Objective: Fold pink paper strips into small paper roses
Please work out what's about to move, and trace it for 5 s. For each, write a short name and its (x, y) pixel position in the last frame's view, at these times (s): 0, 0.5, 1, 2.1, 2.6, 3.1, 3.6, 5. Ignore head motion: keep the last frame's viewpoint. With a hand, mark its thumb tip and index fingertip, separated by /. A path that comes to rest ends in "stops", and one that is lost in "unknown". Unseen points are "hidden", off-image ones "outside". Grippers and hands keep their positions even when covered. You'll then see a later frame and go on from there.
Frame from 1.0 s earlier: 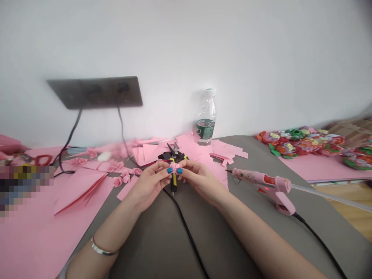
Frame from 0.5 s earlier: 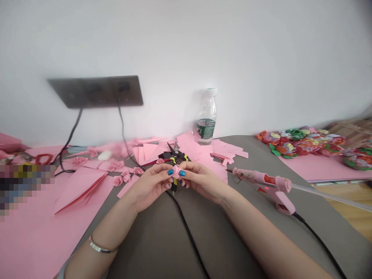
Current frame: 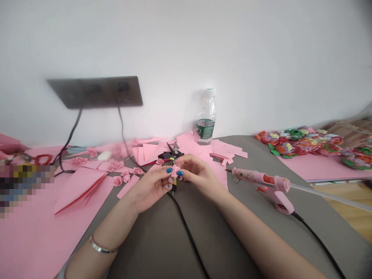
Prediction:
left hand: (174, 169)/(175, 169) (175, 170)/(171, 167) (174, 169)/(172, 166) (173, 167)/(173, 162) (174, 167)/(174, 162) (174, 170)/(175, 164) (178, 175)/(179, 163) (177, 174)/(184, 168)
right hand: (177, 171)/(175, 165) (178, 173)/(177, 170) (176, 170)/(180, 168) (176, 170)/(180, 168) (177, 167)/(178, 169) (178, 167)/(178, 170) (180, 169)/(180, 174) (180, 170)/(179, 176)

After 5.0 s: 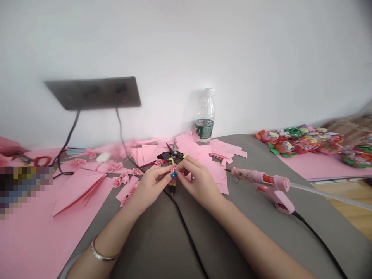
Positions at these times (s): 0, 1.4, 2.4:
left hand: (176, 174)/(183, 168) (173, 169)/(174, 169) (169, 167)/(165, 161)
right hand: (179, 170)/(178, 177) (174, 168)/(176, 169) (175, 168)/(174, 168)

